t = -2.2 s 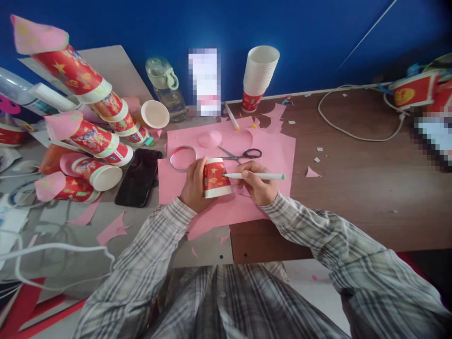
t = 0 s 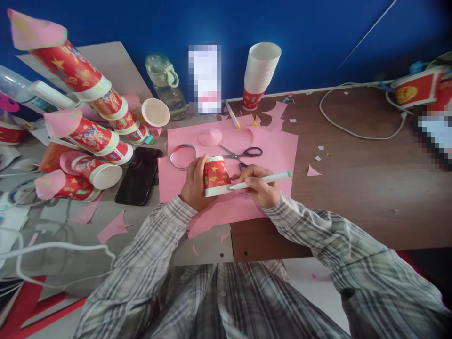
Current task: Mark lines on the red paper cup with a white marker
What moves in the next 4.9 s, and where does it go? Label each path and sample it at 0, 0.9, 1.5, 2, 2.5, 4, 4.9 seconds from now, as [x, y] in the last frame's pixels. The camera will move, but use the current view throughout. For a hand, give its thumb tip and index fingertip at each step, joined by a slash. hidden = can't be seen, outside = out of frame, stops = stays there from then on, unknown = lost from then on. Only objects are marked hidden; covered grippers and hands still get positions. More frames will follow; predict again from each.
right hand: [246, 179]/[242, 183] [246, 177]/[244, 182] [248, 171]/[245, 174] [251, 172]/[248, 177] [248, 176]/[246, 181] [251, 173]/[249, 179] [242, 186]/[238, 185]

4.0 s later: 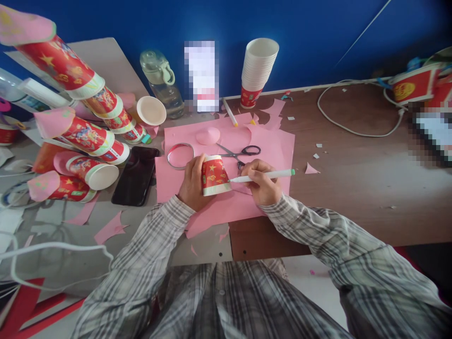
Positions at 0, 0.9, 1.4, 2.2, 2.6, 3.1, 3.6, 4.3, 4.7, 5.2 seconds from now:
white marker with green end: [262, 176] [255, 187] [255, 186] [255, 184] [257, 183] [257, 183] [258, 180] [261, 172] [257, 169] [245, 179]
right hand: [249, 171]/[247, 177] [240, 185]/[236, 184] [240, 183]/[235, 183] [240, 180]/[236, 182] [241, 180]/[238, 184] [243, 180]/[239, 183] [243, 176]/[241, 180] [251, 164]/[246, 169] [250, 164]/[242, 156] [235, 188]/[232, 165]

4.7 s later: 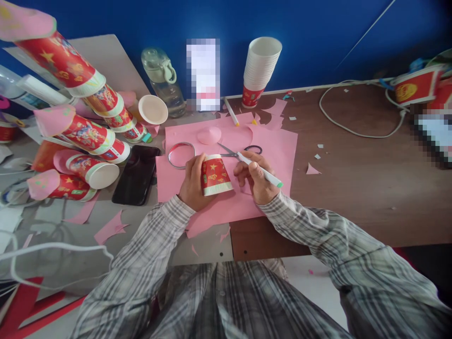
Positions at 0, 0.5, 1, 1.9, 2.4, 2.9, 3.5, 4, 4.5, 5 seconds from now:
white marker with green end: [258, 169] [247, 179] [243, 182] [239, 191] [236, 196] [257, 169] [253, 182] [250, 185] [252, 181] [253, 182]
left hand: [224, 184]/[204, 154] [223, 183]/[198, 152] [220, 183]/[195, 152] [222, 185]/[198, 153] stops
right hand: [252, 164]/[244, 156] [236, 188]/[234, 165] [229, 189]/[229, 168] [232, 188]/[223, 177] [230, 193]/[219, 183] [259, 169]/[239, 159] [245, 181]/[232, 180] [240, 183]/[226, 186] [243, 180]/[230, 182] [241, 180]/[231, 182]

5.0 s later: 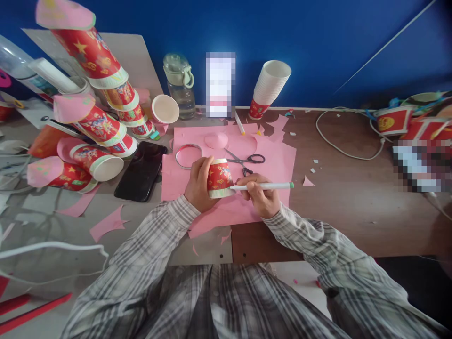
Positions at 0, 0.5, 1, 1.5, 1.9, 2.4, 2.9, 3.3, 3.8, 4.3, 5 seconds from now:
right hand: [252, 184]/[240, 186] [255, 181]/[243, 184] [255, 182]/[243, 186] [255, 181]/[244, 186] [255, 185]/[241, 188] [249, 190]/[237, 190] [254, 187]/[240, 188] [249, 191]/[237, 192] [251, 191]/[239, 192] [248, 192]/[241, 190] [258, 176]/[252, 163]

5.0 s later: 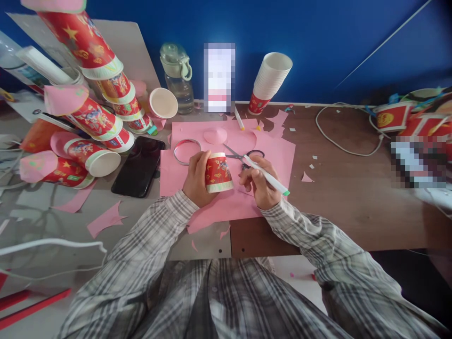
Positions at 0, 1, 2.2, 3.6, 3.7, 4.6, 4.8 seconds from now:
white marker with green end: [265, 175] [250, 162] [269, 106] hidden hidden [272, 119] [264, 139]
right hand: [257, 171]/[251, 159] [239, 173]/[247, 146] [261, 106]/[264, 116] unknown

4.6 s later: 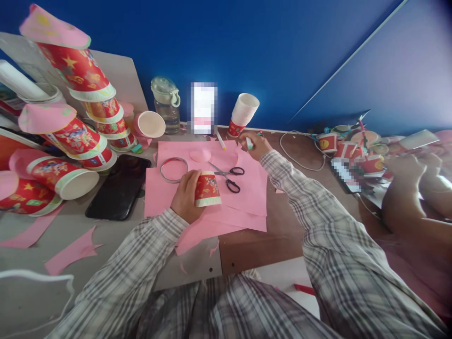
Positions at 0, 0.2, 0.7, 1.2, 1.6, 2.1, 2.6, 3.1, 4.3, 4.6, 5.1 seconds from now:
red paper cup: [207, 188] [207, 188] [208, 188] [208, 190] [210, 190] [205, 191] [199, 198] stops
white marker with green end: [249, 142] [244, 158] [244, 160] [246, 162] [241, 161] [248, 147] [224, 171] [219, 179] [211, 184] [212, 186] [213, 191]
yellow marker cap: hidden hidden hidden hidden hidden [234, 151] [203, 175] [195, 185] [177, 173] [179, 174] [186, 175]
left hand: [211, 197]/[201, 170] [212, 197]/[201, 170] [212, 197]/[201, 171] [212, 198]/[202, 172] [214, 201]/[203, 172] [213, 209]/[200, 172] [197, 188]/[199, 171] [196, 188]/[200, 176] [175, 171]/[182, 168] [176, 174]/[182, 168] [184, 177]/[185, 165]
right hand: [245, 144]/[240, 137] [240, 163]/[236, 149] [239, 161]/[237, 155] [241, 166]/[241, 155] [243, 166]/[237, 156] [235, 152]/[234, 138] [207, 171]/[208, 159] [200, 177]/[201, 166] [205, 184]/[196, 177] [204, 186]/[195, 178] [202, 188]/[191, 175]

